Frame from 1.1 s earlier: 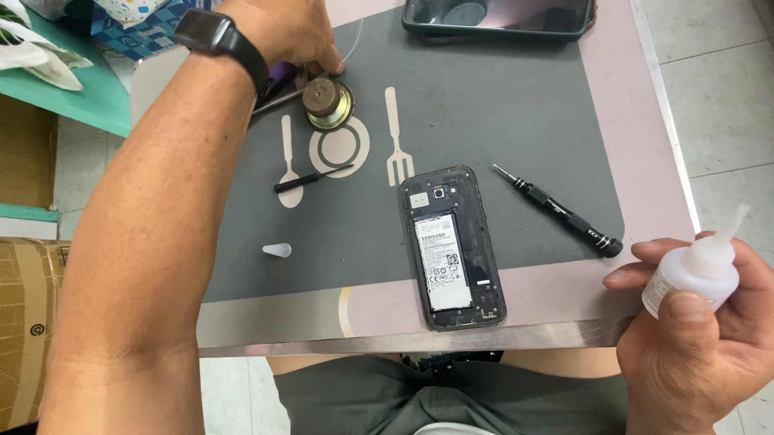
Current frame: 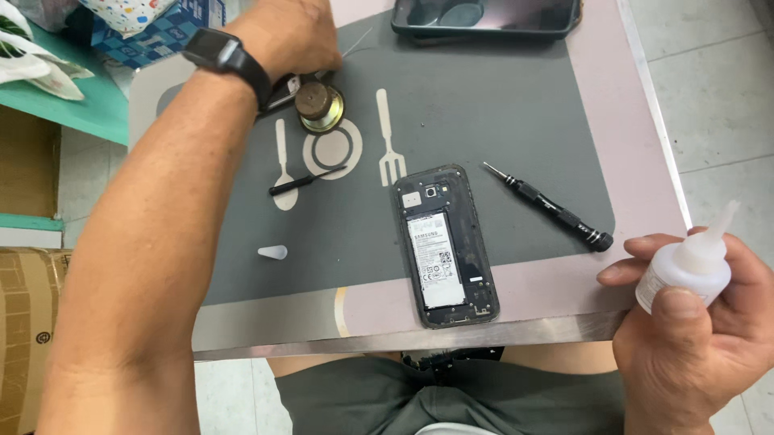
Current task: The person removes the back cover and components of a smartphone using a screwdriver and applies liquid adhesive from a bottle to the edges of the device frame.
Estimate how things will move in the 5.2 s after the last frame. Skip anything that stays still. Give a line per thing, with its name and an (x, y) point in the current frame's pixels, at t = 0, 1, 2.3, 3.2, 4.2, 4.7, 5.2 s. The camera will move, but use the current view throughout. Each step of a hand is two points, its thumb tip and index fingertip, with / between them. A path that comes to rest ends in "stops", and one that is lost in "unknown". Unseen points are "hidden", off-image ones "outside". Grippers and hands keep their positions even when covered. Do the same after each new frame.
white plastic glue bottle: (685, 275) (684, 299) outside (433, 430) (434, 420) (422, 418) (446, 410)
small translucent bottle cap: (273, 253) (273, 253) outside (360, 415) (354, 421) (351, 424) (402, 400)
left hand: (327, 57)/(315, 41) (256, 141)/(229, 132) outside/(401, 431) (380, 410)/(388, 375) (381, 426)/(397, 401) outside/(342, 373) (380, 385)/(346, 428)
right hand: (675, 291)/(699, 238) (683, 269)/(682, 250) outside/(434, 418) outside/(430, 392) outside/(411, 407) outside/(411, 382) outside/(449, 379)

